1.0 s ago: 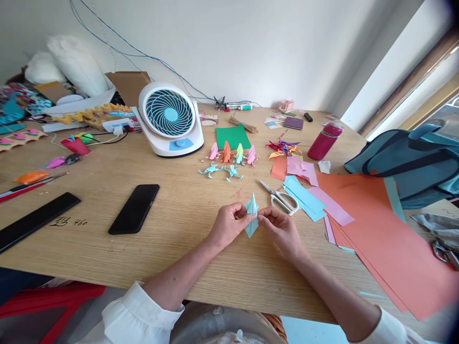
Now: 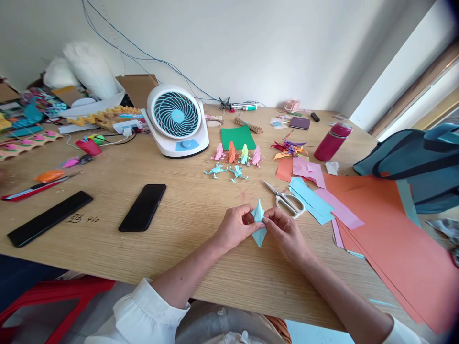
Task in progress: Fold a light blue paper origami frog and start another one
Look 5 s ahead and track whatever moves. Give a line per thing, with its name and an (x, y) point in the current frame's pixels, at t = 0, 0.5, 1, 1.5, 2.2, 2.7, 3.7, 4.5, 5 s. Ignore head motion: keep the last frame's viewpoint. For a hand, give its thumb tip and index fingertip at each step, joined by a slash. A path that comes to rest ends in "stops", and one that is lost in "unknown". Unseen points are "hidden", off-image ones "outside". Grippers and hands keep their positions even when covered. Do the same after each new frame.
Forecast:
light blue folded origami paper: (259, 224) (258, 227) (255, 219) (258, 220) (258, 218) (259, 220) (243, 236) (248, 237) (251, 231)
left hand: (266, 224)/(256, 223) (265, 226)/(257, 224) (261, 217)/(254, 214) (265, 221)/(256, 219) (262, 218)/(255, 222) (265, 221)/(252, 224) (248, 237)/(240, 239) (246, 237)/(243, 234) (249, 244)/(250, 243)
right hand: (264, 218)/(265, 224) (263, 220)/(264, 226) (260, 220)/(261, 229) (255, 227)/(261, 235) (257, 224)/(261, 230) (262, 219)/(265, 226) (259, 219)/(259, 221) (256, 225)/(257, 225) (254, 223)/(262, 225)

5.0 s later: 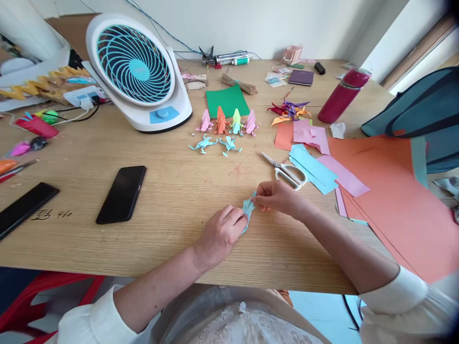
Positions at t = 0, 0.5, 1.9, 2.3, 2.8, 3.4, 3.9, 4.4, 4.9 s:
left hand: (245, 224)/(247, 223) (239, 231)/(250, 221) stops
right hand: (250, 201)/(259, 203) (250, 200)/(260, 201) (253, 204)/(255, 209) (253, 204)/(254, 209) (253, 203)/(252, 209) (252, 206)/(253, 209) (251, 205)/(253, 209) (257, 206)/(254, 212) (262, 208)/(258, 216)

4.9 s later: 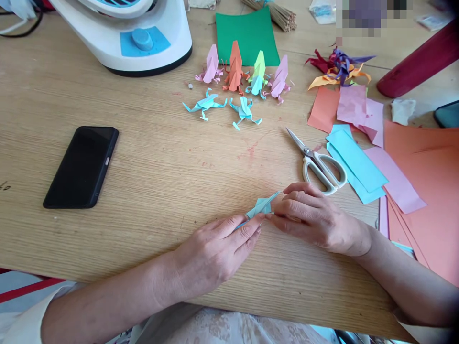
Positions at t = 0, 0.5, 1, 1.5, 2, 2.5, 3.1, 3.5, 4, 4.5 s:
left hand: (245, 248)/(260, 231) (247, 250)/(260, 231) (246, 248)/(259, 231) (248, 248)/(257, 234) (247, 244)/(271, 223) (245, 236)/(264, 219) (243, 238)/(267, 220) (248, 238)/(266, 218) (246, 240)/(266, 220) (247, 243)/(263, 223)
right hand: (284, 220)/(274, 226) (286, 223)/(276, 228) (291, 228)/(268, 220) (283, 235)/(267, 225) (282, 234)/(263, 221) (292, 218)/(289, 216) (287, 214)/(293, 219) (297, 215)/(295, 221) (287, 235)/(271, 224) (291, 241)/(279, 219)

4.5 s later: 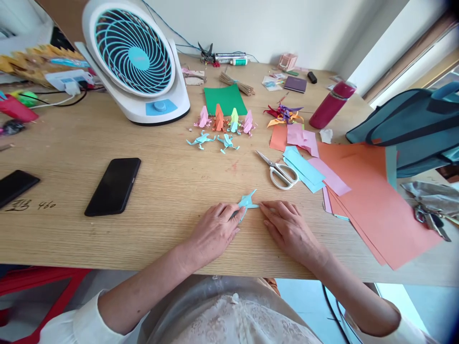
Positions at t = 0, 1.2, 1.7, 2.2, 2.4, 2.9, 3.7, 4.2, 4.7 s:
left hand: (237, 228)/(247, 211) (236, 227)/(247, 210) (236, 229)/(246, 211) (242, 228)/(249, 213) (243, 228)/(251, 220) (241, 229)/(251, 222) (244, 206)/(244, 206) stops
right hand: (266, 220)/(257, 206) (252, 227)/(246, 210) (260, 226)/(257, 206) (255, 234)/(248, 212) (254, 232)/(245, 216) (257, 228)/(247, 218) (262, 229)/(247, 218) (264, 227)/(248, 218) (265, 226)/(248, 216)

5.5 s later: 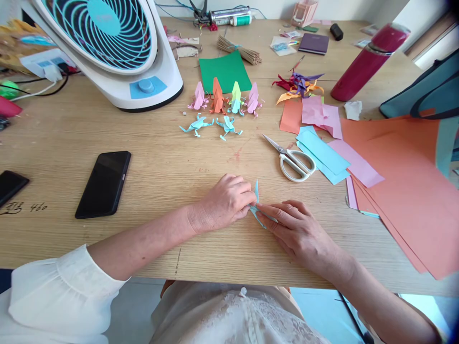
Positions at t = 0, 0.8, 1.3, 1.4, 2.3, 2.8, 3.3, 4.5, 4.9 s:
left hand: (250, 204)/(250, 206) (246, 217)/(249, 213) (242, 226)/(250, 213) (243, 225)/(251, 211) (230, 222)/(242, 211) (225, 221)/(234, 211) (247, 207)/(250, 208) (228, 220)/(239, 210) (228, 196)/(240, 190)
right hand: (274, 229)/(253, 217) (273, 229)/(256, 215) (266, 227)/(249, 209) (265, 227)/(249, 210) (265, 227)/(253, 214) (264, 226)/(253, 214) (265, 227)/(251, 213) (260, 228)/(253, 213) (267, 221)/(257, 217)

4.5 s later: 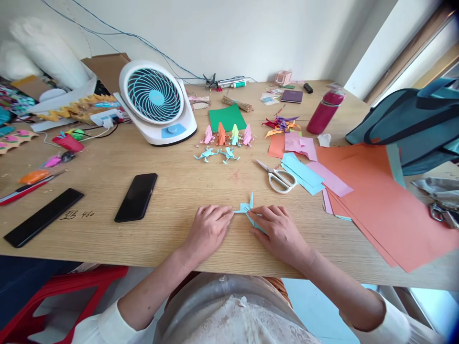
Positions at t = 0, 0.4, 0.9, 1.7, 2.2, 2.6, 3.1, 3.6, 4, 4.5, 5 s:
light blue folded origami paper: (247, 209) (247, 207) (252, 199) (246, 207) (248, 216) (249, 218) (244, 209) (242, 212) (241, 211) (242, 211) (234, 211)
left hand: (228, 221)/(237, 214) (228, 200)/(237, 196) (249, 207)/(247, 201) (247, 206)/(246, 204) (239, 219)/(244, 217) (239, 220)/(243, 219) (242, 207)/(239, 212) (243, 207)/(238, 211) (242, 207)/(238, 210) (243, 207)/(240, 210) (242, 206)/(240, 206)
right hand: (254, 228)/(248, 216) (259, 222)/(251, 220) (261, 200)/(252, 196) (251, 206)/(248, 203) (254, 220)/(251, 218) (253, 218)/(254, 221) (248, 208)/(250, 211) (246, 206)/(249, 210) (245, 205)/(248, 209) (245, 205)/(249, 210) (245, 208)/(244, 210)

